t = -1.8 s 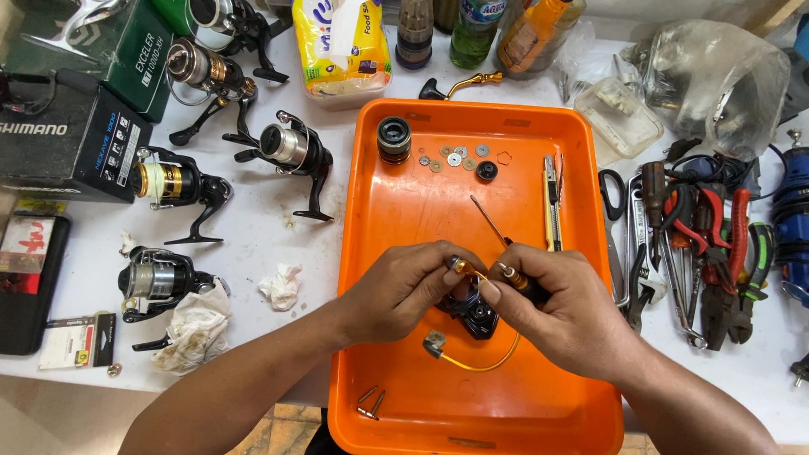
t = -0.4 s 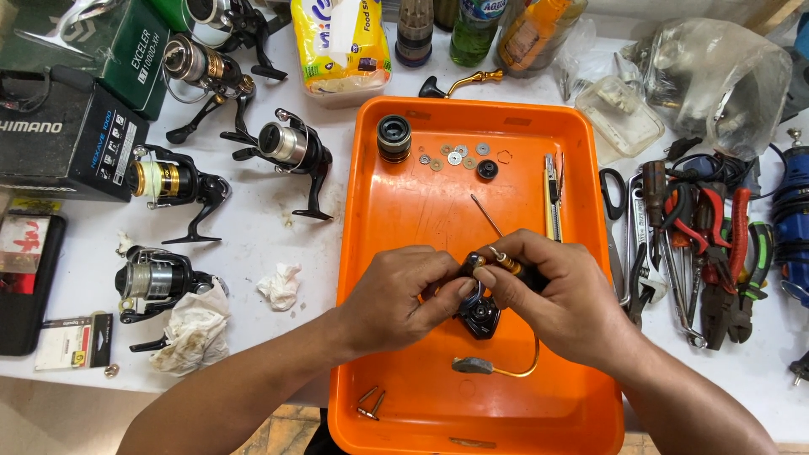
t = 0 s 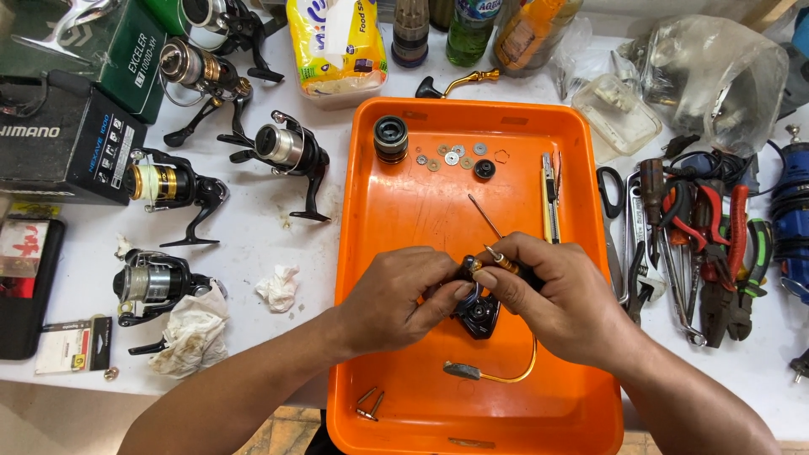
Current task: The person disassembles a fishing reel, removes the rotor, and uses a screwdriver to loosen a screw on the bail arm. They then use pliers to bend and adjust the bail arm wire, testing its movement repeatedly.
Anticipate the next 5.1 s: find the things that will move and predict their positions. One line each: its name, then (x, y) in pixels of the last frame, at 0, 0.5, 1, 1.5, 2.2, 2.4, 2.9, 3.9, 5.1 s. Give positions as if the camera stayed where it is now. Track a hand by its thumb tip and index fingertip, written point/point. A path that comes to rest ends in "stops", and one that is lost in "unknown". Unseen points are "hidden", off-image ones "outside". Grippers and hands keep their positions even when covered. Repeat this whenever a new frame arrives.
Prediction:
gold bail wire with black bail arm: (503, 331) (503, 331) (503, 330) (493, 324) (464, 292) (463, 292) (463, 295) (507, 328) (445, 320)
small screwdriver with black and yellow handle: (513, 265) (512, 269) (511, 269) (517, 274) (507, 288) (507, 289) (509, 293) (504, 272) (506, 221)
left hand: (466, 288)/(447, 292) (464, 288)/(434, 296) (459, 284)/(437, 295) (462, 282)/(474, 268) (448, 276)/(475, 257) (447, 274)/(477, 257) (449, 278)/(478, 260) (453, 284)/(459, 280) (439, 265)/(461, 266)
right hand: (482, 278)/(482, 275) (479, 281)/(488, 285) (476, 279)/(485, 286) (475, 284)/(497, 289) (467, 305)/(488, 301) (468, 306)/(486, 302) (468, 309)/(480, 303) (473, 285)/(476, 283) (496, 229)/(491, 210)

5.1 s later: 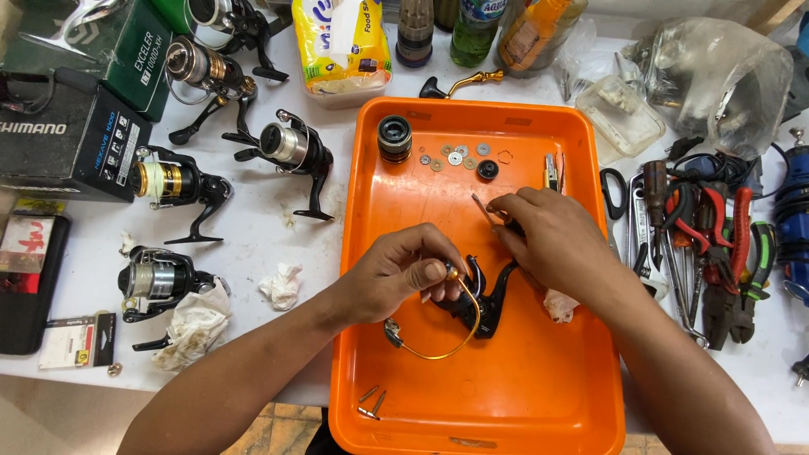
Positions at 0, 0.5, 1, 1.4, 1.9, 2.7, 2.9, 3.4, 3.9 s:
gold bail wire with black bail arm: (449, 318) (488, 285) (470, 304) (494, 292) (496, 294) (505, 299) (505, 297) (512, 290) (514, 294)
left hand: (443, 264)/(465, 265) (443, 261)/(451, 245) (449, 251)/(449, 242) (451, 254)/(460, 227) (453, 255)/(458, 236) stops
right hand: (499, 228)/(494, 210) (494, 245)/(483, 234) (468, 262)/(463, 263) (488, 245)/(474, 244) (487, 246)/(473, 249) (493, 258)/(480, 268) (493, 256)/(481, 271) stops

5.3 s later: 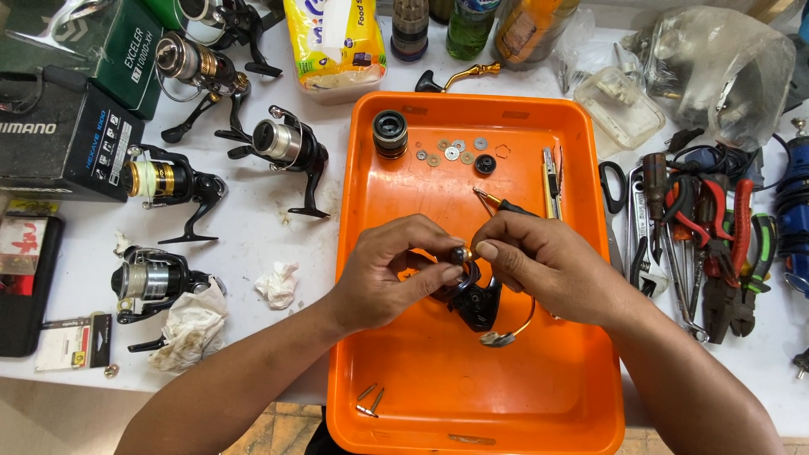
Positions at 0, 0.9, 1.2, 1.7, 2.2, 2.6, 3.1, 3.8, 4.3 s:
gold bail wire with black bail arm: (501, 296) (508, 280) (490, 275) (458, 288) (450, 288) (434, 280) (417, 269) (433, 257) (432, 258)
left hand: (453, 267)/(456, 242) (459, 275)/(464, 247) (456, 260)/(461, 234) (440, 244)/(445, 225) (448, 250)/(448, 234) (436, 236)/(441, 226) (438, 243)/(440, 226) (448, 226)/(453, 215) (444, 227)/(450, 217)
right hand: (483, 245)/(473, 260) (488, 247)/(484, 241) (494, 247)/(487, 248) (473, 255)/(461, 254) (470, 258)/(463, 250) (470, 255)/(489, 265) (479, 239)/(481, 239) (714, 189)/(712, 157) (788, 229)/(744, 172)

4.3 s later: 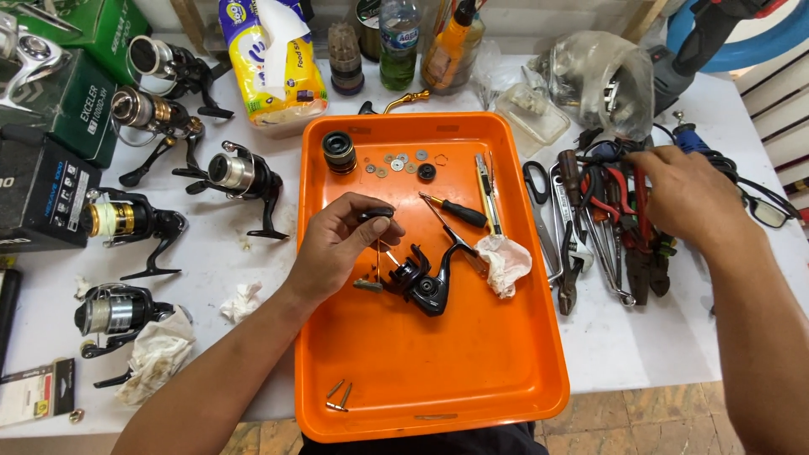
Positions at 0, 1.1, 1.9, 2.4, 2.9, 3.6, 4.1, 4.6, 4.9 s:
gold bail wire with black bail arm: (377, 250) (371, 252) (372, 263) (370, 258) (373, 265) (372, 264) (370, 273) (362, 275) (361, 278)
large red-handled combination pliers: (640, 234) (715, 238) (562, 103) (476, 195) (455, 207) (521, 188) (444, 232) stops
left hand: (383, 221)/(389, 214) (381, 224)/(387, 218) (384, 236)/(391, 228) (387, 229)/(393, 215) (388, 236)/(392, 221) (392, 234)/(397, 220) (395, 246)/(397, 229) (397, 248)/(400, 230) (394, 253)/(396, 236)
right hand: (668, 194)/(631, 154) (753, 161)/(759, 162) (552, 177)/(540, 78) (481, 211)/(463, 188) (477, 213)/(449, 191) (497, 209)/(492, 169) (464, 231)/(444, 203) (462, 238)/(452, 208) (469, 234)/(451, 208)

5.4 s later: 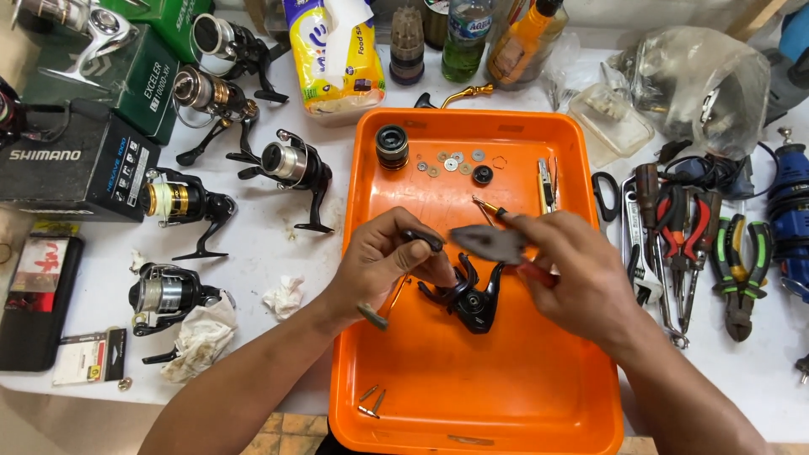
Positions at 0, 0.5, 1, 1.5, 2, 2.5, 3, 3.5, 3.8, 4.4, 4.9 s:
gold bail wire with black bail arm: (398, 281) (395, 285) (402, 299) (397, 299) (396, 303) (395, 303) (390, 301) (405, 299) (409, 302) (412, 297) (404, 302)
large red-handled combination pliers: (509, 252) (591, 251) (509, 263) (491, 269) (580, 263) (487, 274) (534, 277) (562, 247) (507, 270) (588, 281) (493, 280)
left hand: (424, 249)/(431, 244) (421, 232)/(445, 244) (434, 244)/(456, 275) (432, 243)/(450, 278) (434, 247)/(452, 282) (432, 244)/(451, 281) (428, 242)/(442, 282) (436, 258)/(455, 268) (442, 266)/(459, 275) (440, 257)/(457, 268) (447, 265)/(465, 275)
right hand: (519, 260)/(511, 214) (553, 253)/(534, 239) (527, 261)/(502, 243) (507, 273)/(493, 242) (543, 263)/(525, 247) (513, 270)/(487, 245) (536, 271)/(511, 250) (543, 274)/(519, 237) (522, 268)/(499, 239) (547, 265)/(531, 243) (515, 271)/(496, 249)

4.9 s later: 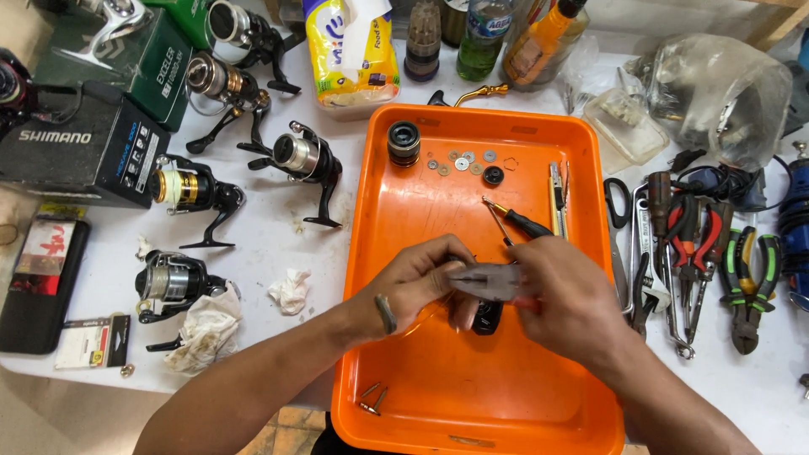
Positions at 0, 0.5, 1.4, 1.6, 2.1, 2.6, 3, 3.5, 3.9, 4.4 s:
large red-handled combination pliers: (506, 284) (531, 276) (610, 269) (523, 287) (586, 289) (535, 293) (593, 284) (511, 293) (540, 291) (608, 278)
left hand: (462, 267)/(479, 278) (453, 264)/(471, 274) (455, 276)/(469, 281) (455, 276)/(469, 286) (453, 280)/(469, 285) (454, 285)/(471, 290) (452, 286)/(469, 294) (454, 283)/(470, 291) (455, 287)/(469, 297) (452, 286)/(467, 296)
right hand: (528, 276)/(510, 253) (538, 274)/(516, 249) (561, 270)/(539, 244) (552, 282)/(518, 254) (561, 278)/(535, 251) (555, 281)/(530, 251) (564, 276)/(535, 243) (544, 278)/(511, 255) (561, 278)/(529, 244) (591, 280)/(542, 242)

